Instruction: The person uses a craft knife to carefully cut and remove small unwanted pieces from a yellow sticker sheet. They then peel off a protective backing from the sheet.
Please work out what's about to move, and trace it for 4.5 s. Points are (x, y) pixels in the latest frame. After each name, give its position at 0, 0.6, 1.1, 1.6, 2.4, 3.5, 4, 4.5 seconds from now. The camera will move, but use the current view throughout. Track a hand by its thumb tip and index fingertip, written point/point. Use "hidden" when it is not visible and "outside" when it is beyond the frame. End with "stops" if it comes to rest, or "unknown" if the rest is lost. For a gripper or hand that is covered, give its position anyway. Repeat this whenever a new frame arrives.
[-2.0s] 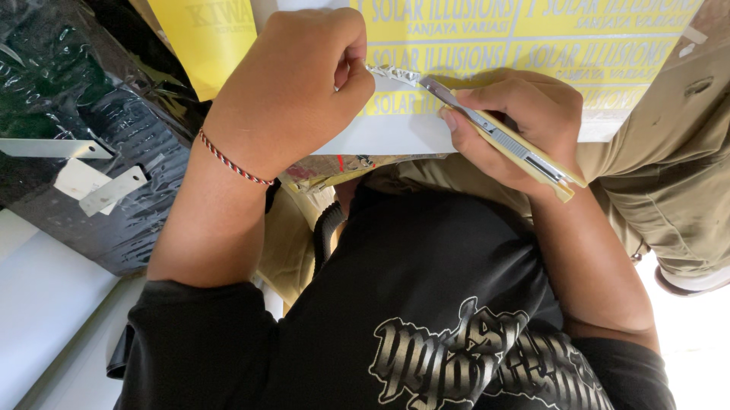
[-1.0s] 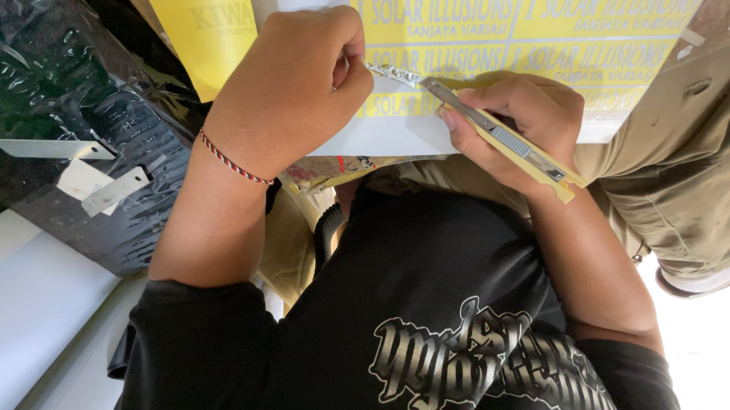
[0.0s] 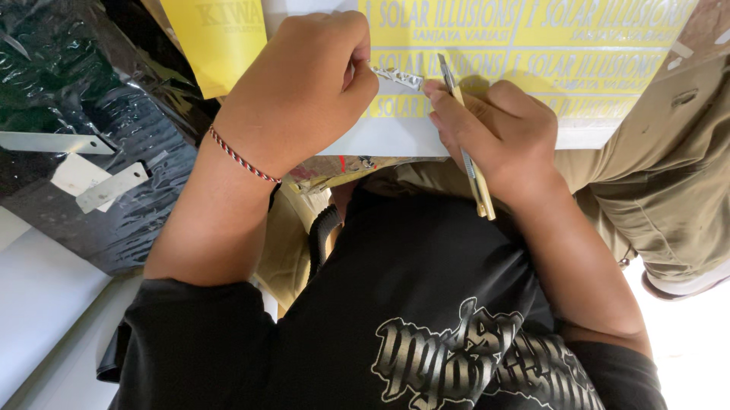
yellow craft knife: (468, 142) (472, 143) (497, 141) (495, 140) (504, 142) (491, 137) stops
left hand: (362, 67)/(349, 64) (360, 70)/(343, 67) (358, 70)/(341, 68) (359, 69)/(342, 67) (355, 73)/(340, 71) (357, 72)/(341, 72) (353, 69)/(338, 69) (350, 70)/(332, 72)
right hand: (443, 108)/(436, 97) (448, 111)/(443, 97) (457, 110)/(476, 93) (450, 110)/(467, 101) (456, 117)/(464, 92) (445, 109)/(463, 107) (445, 110)/(463, 107) (443, 108)/(466, 101)

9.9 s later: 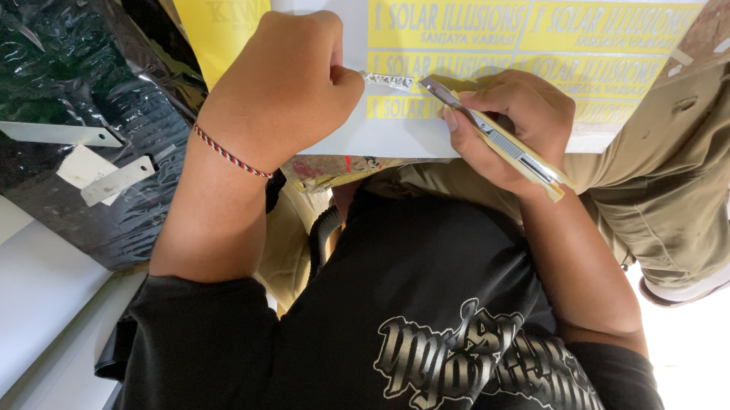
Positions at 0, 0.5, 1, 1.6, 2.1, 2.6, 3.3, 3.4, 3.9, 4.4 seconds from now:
yellow craft knife: (494, 136) (500, 135) (500, 136) (504, 133) (480, 132) (467, 139) (532, 130) (540, 150) (496, 135) (491, 137)
thin strip of waste vinyl: (388, 80) (381, 83) (369, 80) (328, 94) (349, 74) (358, 93) (360, 91) (361, 93) (362, 98) (362, 101)
left hand: (349, 67)/(328, 69) (338, 77)/(312, 96) (328, 65)/(329, 87) (310, 73)/(357, 103) (387, 72)/(356, 73) (371, 105)/(356, 89) (370, 98)/(366, 79) (370, 100)/(370, 77) (371, 108)/(368, 82) (371, 107)/(366, 83)
right hand: (448, 112)/(473, 102) (451, 113)/(479, 102) (453, 111)/(478, 103) (455, 113)/(481, 99) (429, 119)/(437, 83) (419, 120)/(418, 88) (491, 109)/(496, 49) (504, 124)/(501, 59) (448, 110)/(470, 99) (444, 111)/(463, 104)

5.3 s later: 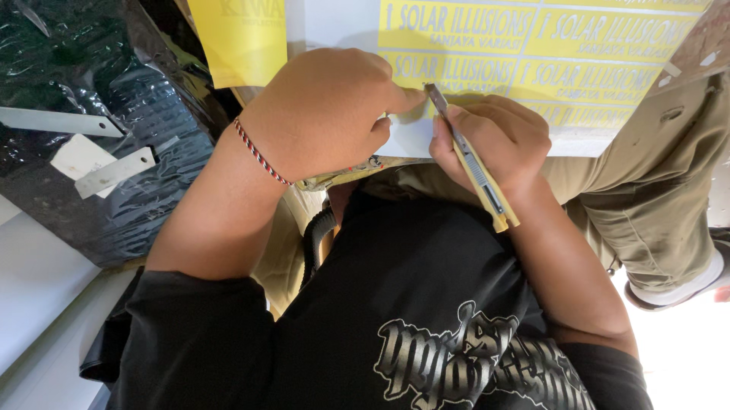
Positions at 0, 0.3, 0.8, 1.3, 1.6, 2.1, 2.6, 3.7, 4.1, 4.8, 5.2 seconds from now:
yellow craft knife: (470, 157) (470, 157) (527, 132) (549, 128) (555, 125) (559, 125) (559, 124) (559, 122) (519, 130) (548, 120) (603, 172)
thin strip of waste vinyl: hidden hidden hidden hidden hidden hidden hidden hidden (379, 87) (422, 70) (394, 54)
left hand: (381, 121)/(415, 101) (382, 117)/(416, 97) (396, 111)/(408, 90) (396, 119)/(417, 87) (400, 127)/(421, 80) (399, 135)/(423, 83) (404, 130)/(422, 84) (409, 141)/(425, 74) (399, 102)/(417, 52) (409, 64)/(423, 86) (380, 32)/(397, 37)
right hand: (437, 114)/(454, 115) (437, 113)/(452, 110) (477, 102)/(502, 94) (506, 98)/(527, 94) (510, 96)/(532, 92) (512, 96)/(532, 93) (512, 96)/(532, 92) (513, 94)/(530, 92) (476, 105)/(493, 93) (506, 96)/(528, 83) (584, 171)/(609, 128)

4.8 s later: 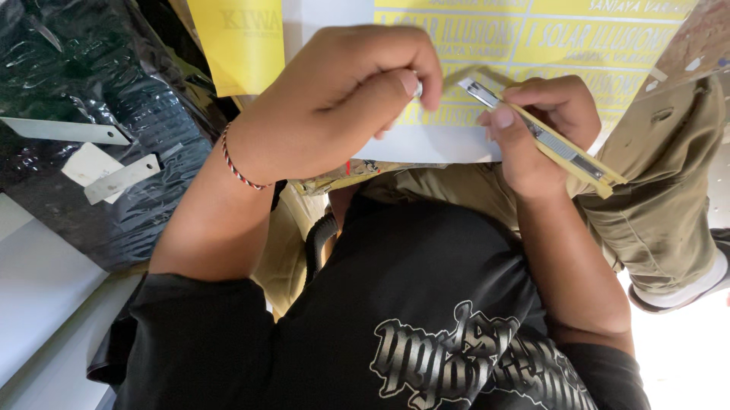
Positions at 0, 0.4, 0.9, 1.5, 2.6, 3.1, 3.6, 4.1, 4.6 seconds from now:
yellow craft knife: (541, 134) (593, 182) (578, 327) (681, 350) (666, 330) (687, 338) hidden hidden hidden
thin strip of waste vinyl: (416, 89) (390, 75) (381, 42) (620, 283) (639, 264) hidden hidden hidden hidden
left hand: (404, 84)/(418, 103) (378, 56)/(393, 61) (364, 35)/(363, 79) (619, 257)/(661, 236) (620, 251)/(630, 246) (621, 291)/(647, 271) (382, 121)/(388, 95) (389, 117)/(410, 90) (395, 114)/(408, 80)
right hand: (500, 113)/(520, 100) (575, 181)/(597, 140) (549, 290)/(555, 281) (619, 315)/(677, 313) (644, 275)/(678, 286) (716, 309)/(722, 307) (669, 309)/(660, 305) (616, 277)/(610, 271) (590, 266)/(588, 259)

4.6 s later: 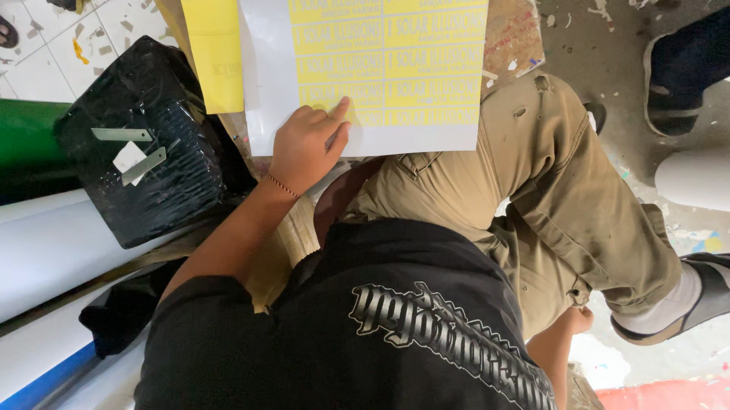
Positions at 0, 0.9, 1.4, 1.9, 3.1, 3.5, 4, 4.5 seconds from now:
yellow craft knife: hidden hidden hidden hidden (720, 192) (710, 190) (703, 180) (704, 181)
long orange vinyl strip with yellow backing: (214, 49) (214, 49) (214, 49) (214, 49) (214, 49) outside outside (599, 59)
left hand: (347, 126)/(350, 100) (348, 126)/(366, 94) (372, 57)/(358, 54) (502, 279)/(486, 262) outside outside (553, 29)/(576, 18) (643, 141)/(640, 132)
right hand: (591, 295)/(588, 289) (576, 295)/(567, 284) (716, 306)/(692, 293) outside (698, 175)/(703, 172) (690, 174)/(696, 172) (684, 164)/(686, 163) (687, 166)/(692, 160)

